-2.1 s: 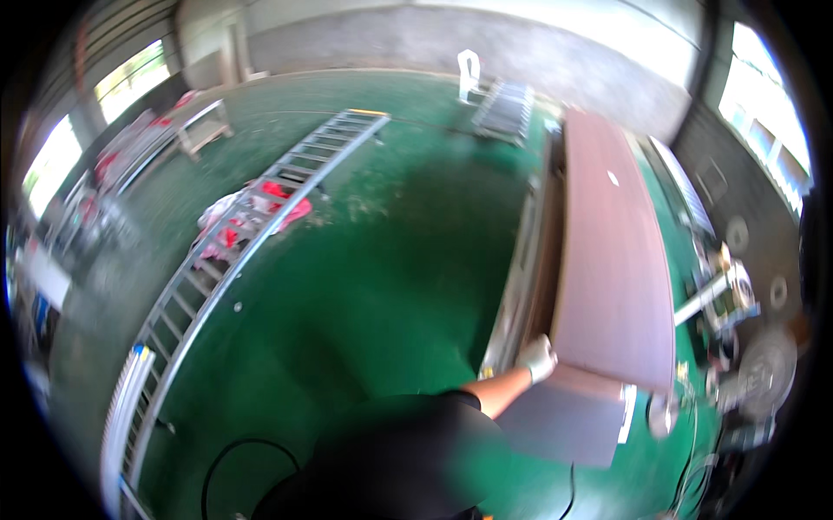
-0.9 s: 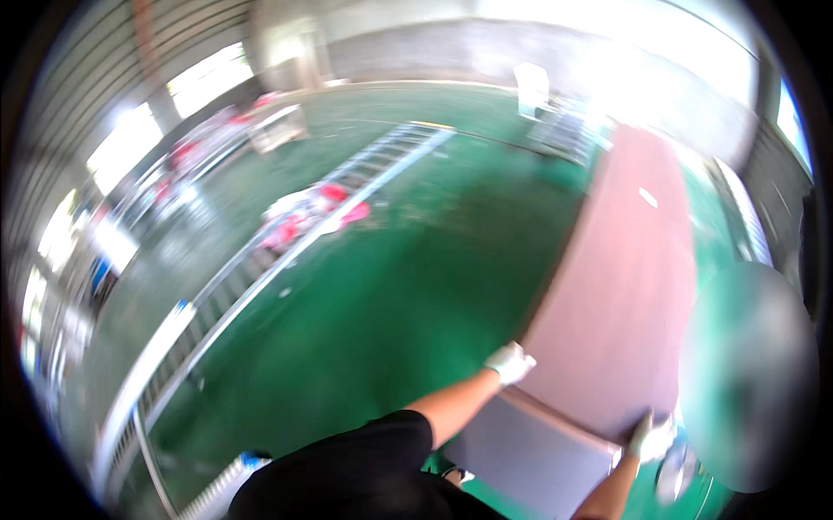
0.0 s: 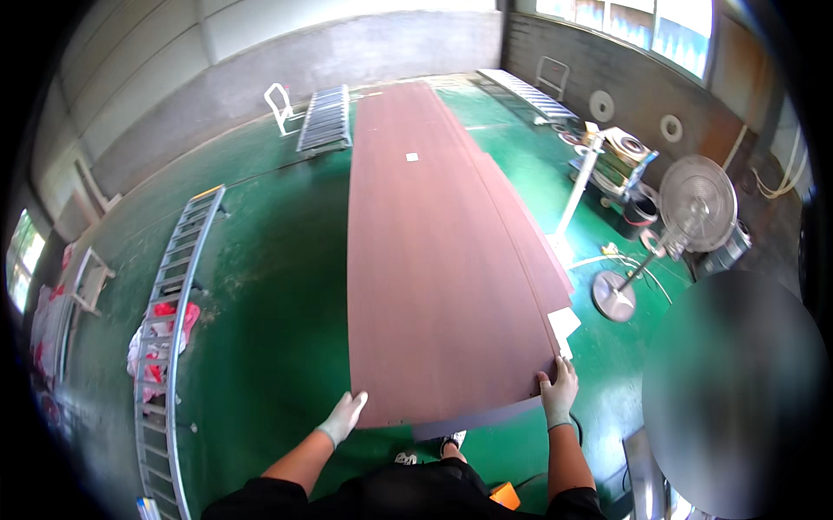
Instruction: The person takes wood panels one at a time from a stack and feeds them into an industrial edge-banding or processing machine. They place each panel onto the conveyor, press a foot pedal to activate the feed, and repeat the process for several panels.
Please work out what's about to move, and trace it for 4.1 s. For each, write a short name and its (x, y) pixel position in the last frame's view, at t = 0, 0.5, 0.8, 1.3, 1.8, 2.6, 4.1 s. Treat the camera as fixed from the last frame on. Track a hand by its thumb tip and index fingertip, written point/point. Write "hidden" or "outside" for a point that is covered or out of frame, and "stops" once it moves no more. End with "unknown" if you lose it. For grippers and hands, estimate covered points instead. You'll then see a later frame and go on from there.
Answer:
long brown wood panel with round stickers: (429, 234) (437, 305) (435, 294) (469, 319) (465, 313) (473, 321) (536, 440)
left hand: (364, 392)/(362, 396) (330, 374)/(346, 379) (333, 367)/(346, 375) (391, 398)/(397, 400) (391, 411)/(396, 411) (391, 412)/(400, 414) (398, 340)/(418, 348)
right hand: (542, 376)/(560, 359) (508, 444)/(531, 429) outside outside outside (442, 499)/(446, 488) outside

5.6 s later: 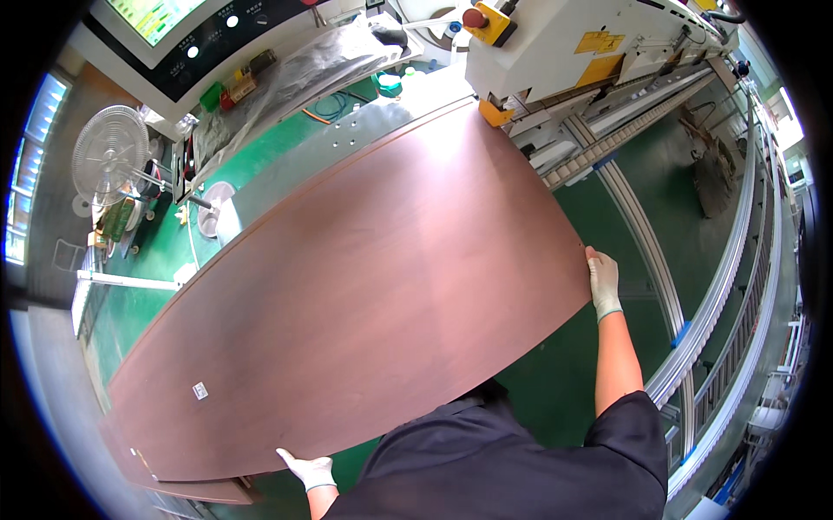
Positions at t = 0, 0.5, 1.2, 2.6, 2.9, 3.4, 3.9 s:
long brown wood panel with round stickers: (325, 325) (383, 295) (361, 311) (388, 316) (408, 294) (459, 251) (473, 259)
left hand: (275, 447)/(291, 430) (324, 429)/(343, 405) (292, 436)/(301, 414) (376, 406)/(389, 394) (330, 428)/(338, 415) (407, 403)/(401, 414) (307, 321)/(273, 319)
right hand: (589, 248)/(588, 253) (629, 215)/(625, 213) (595, 255)/(573, 248) (625, 231)/(603, 225) (586, 263)/(560, 255) (617, 239)/(593, 234) (568, 273)/(543, 268)

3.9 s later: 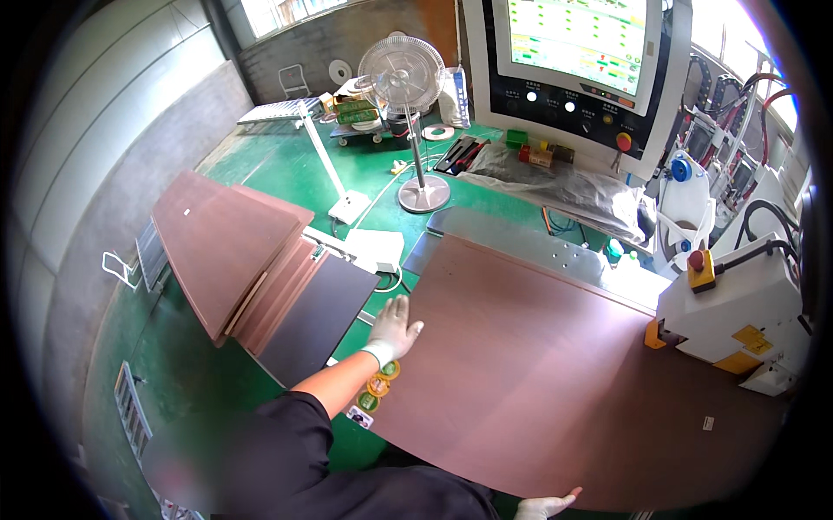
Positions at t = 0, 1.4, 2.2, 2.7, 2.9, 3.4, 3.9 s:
long brown wood panel with round stickers: (579, 390) (689, 429) hidden hidden hidden hidden hidden
long brown wood panel: (219, 240) (219, 240) (219, 240) (219, 240) (219, 240) (156, 253) (144, 251)
left hand: (418, 323)/(401, 296) (504, 379)/(490, 360) (508, 371)/(505, 346) (300, 376)/(305, 381) (242, 363)/(250, 368) (226, 321)/(236, 325) (220, 321)/(231, 324)
right hand: (577, 483)/(568, 464) (581, 486)/(565, 471) (654, 430)/(655, 422) (506, 453)/(509, 447) (517, 435)/(514, 444) (426, 430)/(429, 430) (436, 452)/(438, 459)

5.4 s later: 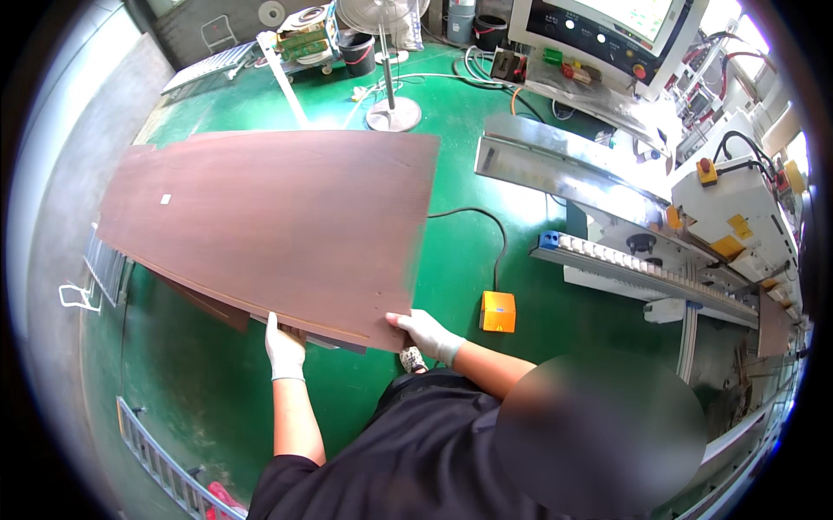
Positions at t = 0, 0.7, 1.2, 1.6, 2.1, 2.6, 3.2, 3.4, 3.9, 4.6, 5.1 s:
long brown wood panel: (254, 221) (419, 257) (464, 237) (488, 231) (498, 238) (526, 241) (617, 266) (587, 258) (602, 265) (568, 259) (587, 250)
left hand: (270, 310)/(281, 305) (267, 323)/(291, 320) (313, 303)/(338, 304) (341, 285)/(361, 291) (351, 289)/(365, 301) (381, 298)/(392, 310) (530, 344)/(521, 340) (481, 351)/(486, 314) (482, 347)/(500, 293) (495, 222)/(476, 190) (572, 221)/(553, 188)
right hand: (389, 313)/(385, 320) (614, 353)/(604, 364) (641, 351)/(628, 364) (651, 345)/(639, 358) (656, 339)/(643, 353) (671, 340)/(661, 349) (696, 362)/(694, 362) (646, 351)/(644, 348) (637, 355)/(634, 348) (631, 356)/(614, 343) (669, 363)/(657, 353)

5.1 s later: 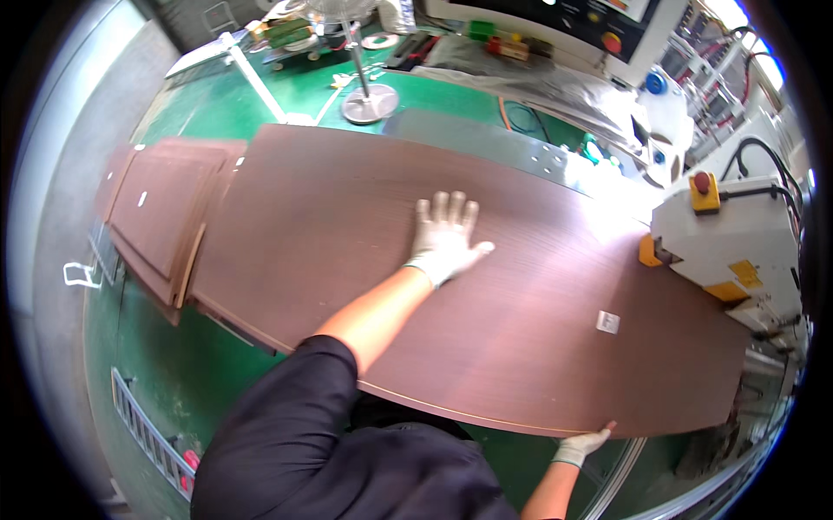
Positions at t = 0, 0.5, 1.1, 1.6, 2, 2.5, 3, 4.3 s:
long brown wood panel: (495, 286) (464, 316) (529, 300) (591, 306) (643, 330) (688, 343) (712, 368) hidden
left hand: (488, 245)/(470, 201) (337, 221)/(317, 196) (394, 229)/(375, 191) (466, 232)/(447, 197) (529, 241)/(512, 203) (570, 249)/(561, 215) (499, 305)/(488, 283) (254, 271)/(249, 257)
right hand: (615, 421)/(607, 404) (570, 408)/(555, 386) (622, 416)/(609, 397) (570, 420)/(556, 397) (612, 421)/(603, 400) (573, 419)/(560, 397) (599, 418)/(594, 411) (494, 324)/(495, 317)

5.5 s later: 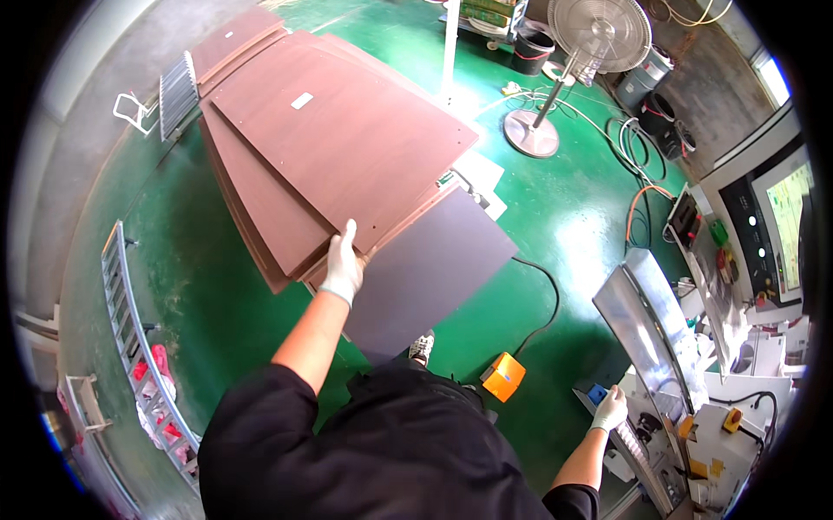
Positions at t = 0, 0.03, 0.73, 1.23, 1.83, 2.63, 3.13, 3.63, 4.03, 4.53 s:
shorter brown wood panel: (332, 134) (335, 133) (438, 229) (524, 312) (607, 366) (635, 402) (619, 403) (653, 435) (656, 442) (665, 460)
left hand: (352, 228)/(356, 229) (351, 217)/(358, 220) (337, 261)/(361, 261) (329, 245)/(353, 246) (464, 306)/(482, 311) (512, 363)/(497, 367) (553, 430)/(537, 436) (608, 355)/(619, 326) (630, 387)/(641, 355) (603, 355)/(621, 324)
right hand: (615, 388)/(616, 389) (615, 389)/(616, 390) (499, 355)/(495, 347) (567, 430)/(566, 426) (593, 442)/(591, 424) (613, 461)/(612, 442) (624, 484)/(625, 469) (612, 466)/(612, 447) (622, 479)/(622, 463) (614, 471)/(617, 453)

